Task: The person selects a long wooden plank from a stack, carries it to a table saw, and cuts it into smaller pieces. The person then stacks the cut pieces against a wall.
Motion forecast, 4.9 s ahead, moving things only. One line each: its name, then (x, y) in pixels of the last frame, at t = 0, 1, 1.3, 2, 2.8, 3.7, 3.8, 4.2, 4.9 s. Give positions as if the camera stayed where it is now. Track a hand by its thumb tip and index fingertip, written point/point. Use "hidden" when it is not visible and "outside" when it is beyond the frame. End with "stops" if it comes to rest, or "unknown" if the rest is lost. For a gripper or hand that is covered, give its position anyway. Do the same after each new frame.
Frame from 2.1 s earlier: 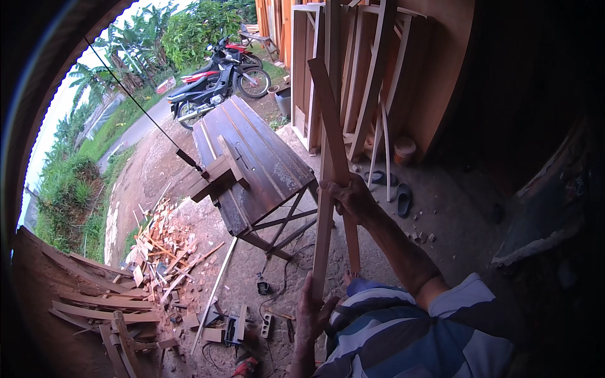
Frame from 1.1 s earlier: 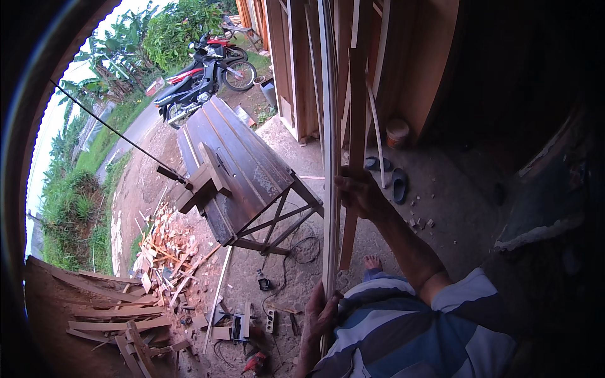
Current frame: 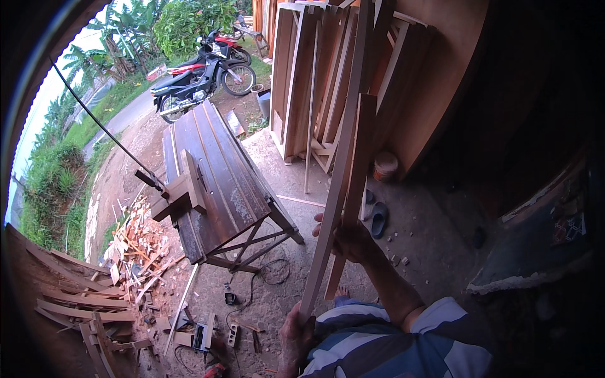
long pale wooden plank: (338, 184) (236, 117) (253, 108) (312, 117) (259, 270) (254, 277) (249, 282) (238, 285) (238, 286)
short thin wooden strip: (355, 194) (375, 112) (372, 109) (352, 147) (316, 223) stops
left hand: (312, 321)/(299, 303) (301, 235)/(293, 237) (322, 208)/(317, 211) (330, 187)/(323, 183) (293, 257)/(289, 250) (221, 241)/(210, 228) (222, 239)/(213, 225) (213, 235)/(208, 221) (213, 243)/(213, 227)
right hand: (337, 226)/(319, 215) (370, 110)/(375, 119) (370, 106)/(373, 113) (349, 144)/(352, 149) (329, 239)/(311, 220) (338, 365)/(340, 352) (332, 373)/(335, 360) outside/(313, 372) outside

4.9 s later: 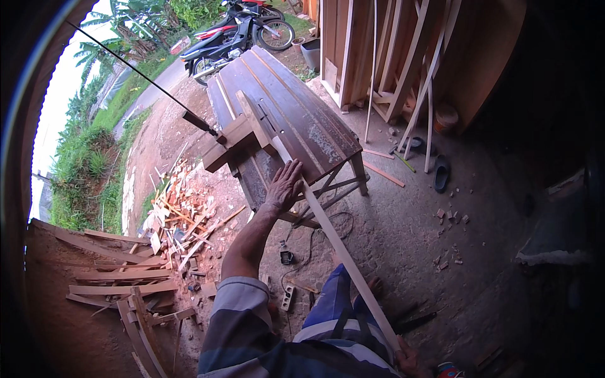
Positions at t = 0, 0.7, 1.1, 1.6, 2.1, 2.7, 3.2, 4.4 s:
long pale wooden plank: (332, 234) (326, 224) (322, 221) (319, 217) (317, 217) (316, 215) (315, 211) (307, 197)
right hand: (398, 351)/(397, 344) (391, 344)/(394, 329) (389, 339)/(392, 323) (384, 335)/(387, 319) (379, 336)/(383, 317) (381, 337)/(384, 319) (377, 332)/(379, 314) (364, 308)/(366, 289)

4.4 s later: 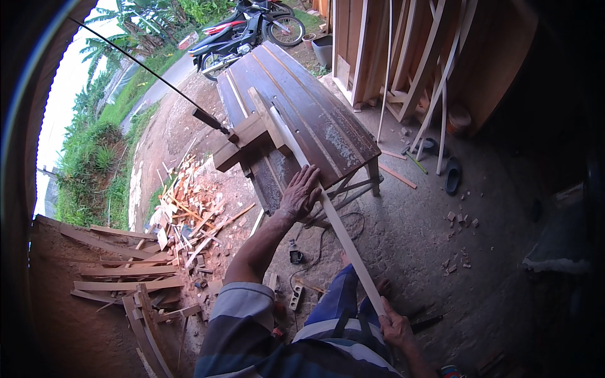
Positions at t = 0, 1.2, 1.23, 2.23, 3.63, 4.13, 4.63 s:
long pale wooden plank: (328, 206) (322, 197) (322, 197) (318, 186) (318, 184) (318, 183) (306, 166)
right hand: (382, 318)/(384, 299) (364, 283)/(365, 263) (363, 281)/(364, 260) (344, 242)/(346, 223) (376, 296)/(375, 278) (373, 293)/(373, 276) (358, 265)/(359, 246)

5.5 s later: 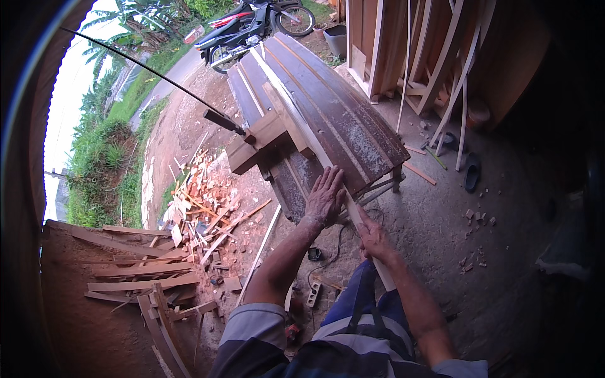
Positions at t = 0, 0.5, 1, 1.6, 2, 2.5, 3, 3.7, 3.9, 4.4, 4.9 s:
long pale wooden plank: (320, 154) (316, 148) (310, 139) (304, 126) (304, 121) (298, 121) (291, 107) (303, 108) (305, 106) (292, 90) (279, 78)
right hand: (360, 227)/(361, 208) (380, 268)/(380, 247) (372, 257)/(373, 238) (357, 224)/(358, 207) (351, 206)/(352, 187) (360, 227)/(353, 208) (352, 209)/(344, 190) (381, 207)/(370, 188) (417, 172)/(407, 153) (356, 55)/(352, 53) (289, 50)/(284, 50)

